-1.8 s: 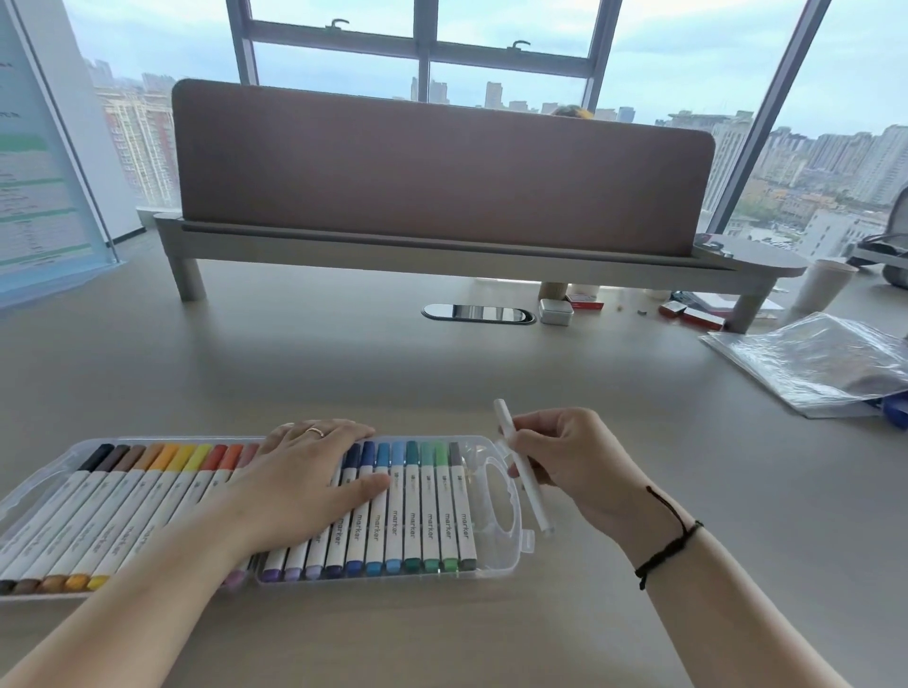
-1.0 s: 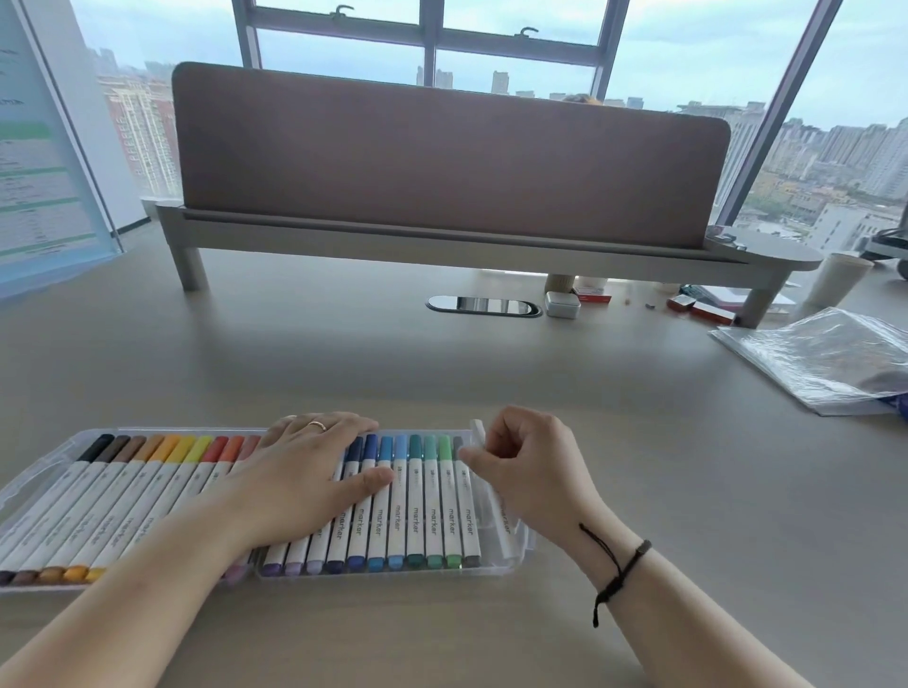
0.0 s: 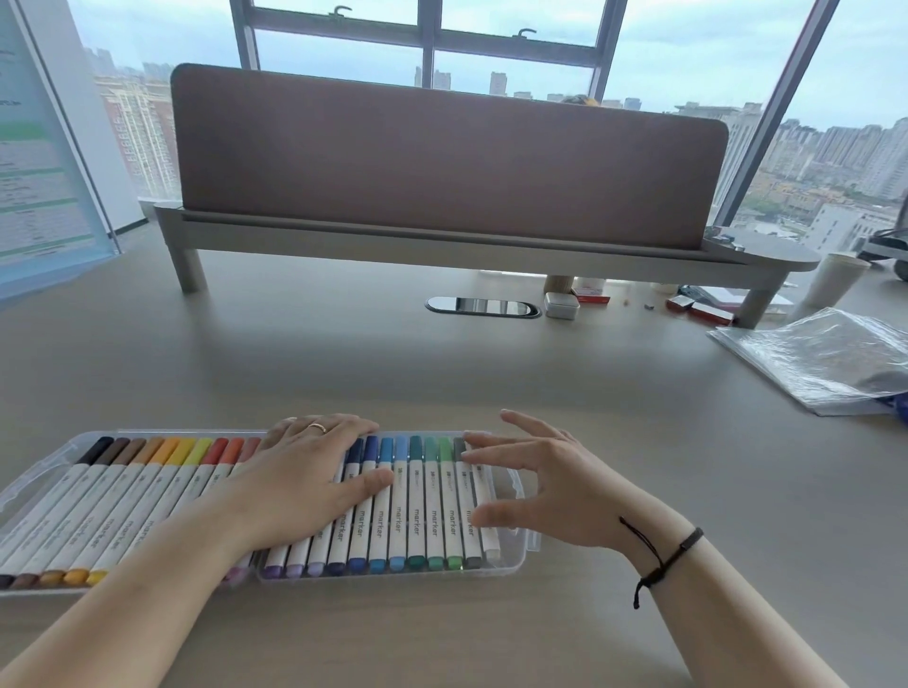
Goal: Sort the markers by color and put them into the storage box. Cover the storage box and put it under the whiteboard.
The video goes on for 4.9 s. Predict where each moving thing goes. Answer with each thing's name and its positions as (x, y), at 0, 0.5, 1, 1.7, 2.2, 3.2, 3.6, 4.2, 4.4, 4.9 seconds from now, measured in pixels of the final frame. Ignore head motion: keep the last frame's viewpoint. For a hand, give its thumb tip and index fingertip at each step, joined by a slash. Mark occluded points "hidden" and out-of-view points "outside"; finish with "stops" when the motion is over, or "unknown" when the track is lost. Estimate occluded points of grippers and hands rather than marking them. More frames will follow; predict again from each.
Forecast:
white marker: (484, 498) (483, 501) (483, 499) (482, 497) (523, 443) (450, 306) (435, 264) (439, 599) (430, 620) (431, 633)
clear plastic marker storage box: (261, 509) (261, 509) (261, 509) (261, 509) (326, 502) (426, 462) (432, 459) (437, 549) (433, 551) (428, 564)
left hand: (393, 469)/(380, 418) (392, 470)/(379, 418) (391, 467)/(381, 420) (395, 466)/(379, 423) (433, 451)/(406, 413) (378, 398)/(393, 406) (370, 394)/(383, 372) (342, 487)/(373, 480) (345, 498)/(364, 478) (391, 618)/(391, 493)
right hand: (471, 523)/(455, 450) (476, 543)/(460, 446) (475, 544)/(458, 446) (514, 501)/(533, 503) (565, 455)/(560, 482) (490, 433)/(488, 410) (500, 397)/(499, 373) (513, 504)/(502, 484) (519, 518)/(499, 491) (482, 575)/(484, 494)

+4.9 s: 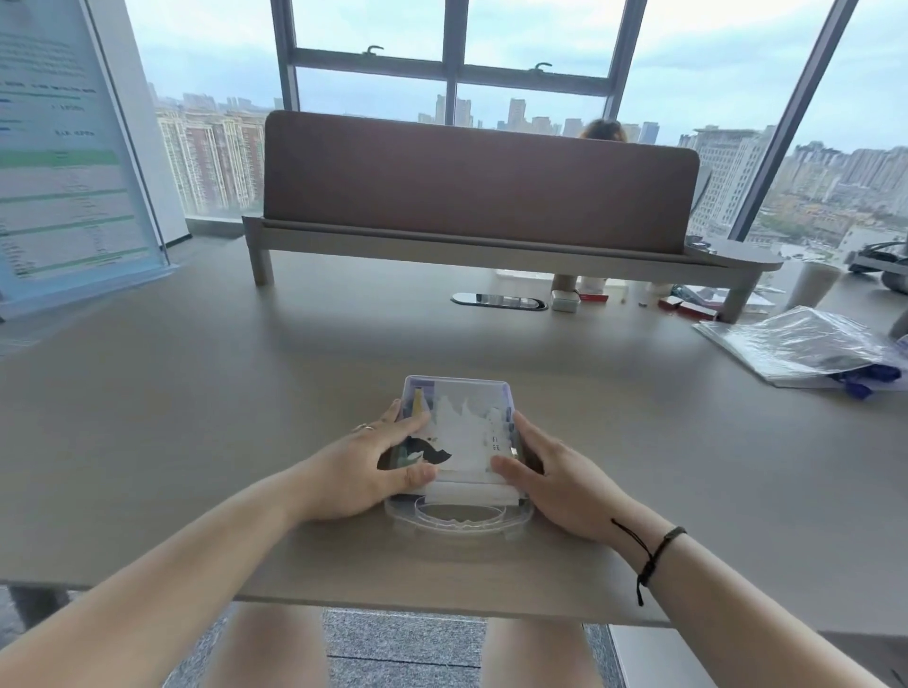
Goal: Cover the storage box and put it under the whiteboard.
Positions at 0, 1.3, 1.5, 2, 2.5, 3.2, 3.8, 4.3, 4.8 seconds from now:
white marker: (460, 494) (447, 408) (447, 408) (446, 408) (445, 409) (380, 438) (334, 456) outside hidden
clear plastic marker storage box: (458, 451) (447, 384) (447, 384) (447, 384) (446, 384) (403, 403) (381, 424) (103, 497) outside
left hand: (436, 469)/(432, 407) (416, 437)/(436, 377) (416, 438)/(437, 376) (414, 434)/(440, 376) (414, 433)/(436, 376) (367, 406)/(326, 401) (302, 449)/(284, 487) outside unknown
right hand: (496, 454)/(498, 412) (484, 445)/(468, 375) (484, 442)/(467, 375) (484, 437)/(464, 373) (480, 434)/(469, 384) (384, 465)/(404, 444) (408, 398)/(450, 401) (111, 472)/(185, 459) outside

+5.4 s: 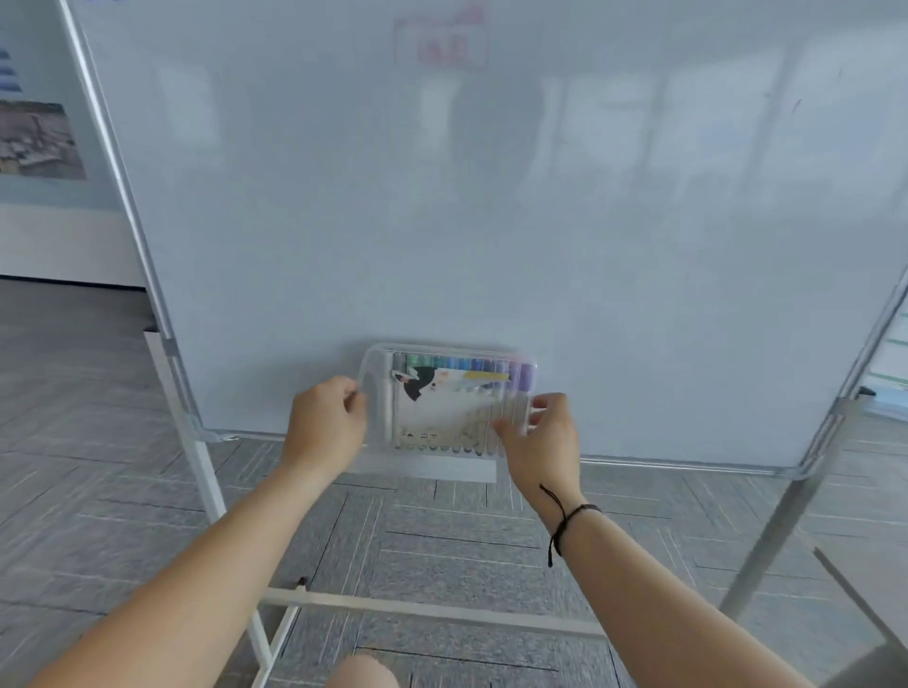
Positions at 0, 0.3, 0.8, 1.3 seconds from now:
white marker: (386, 400) (376, 410) (374, 430) (376, 430)
clear plastic marker storage box: (447, 403) (433, 417) (432, 432) (432, 432)
left hand: (354, 392)/(362, 397) (348, 402)/(353, 420) (352, 423)/(354, 430) (362, 437)/(352, 430)
right hand: (500, 416)/(528, 402) (481, 431)/(508, 420) (478, 446)/(504, 439) (490, 465)/(505, 448)

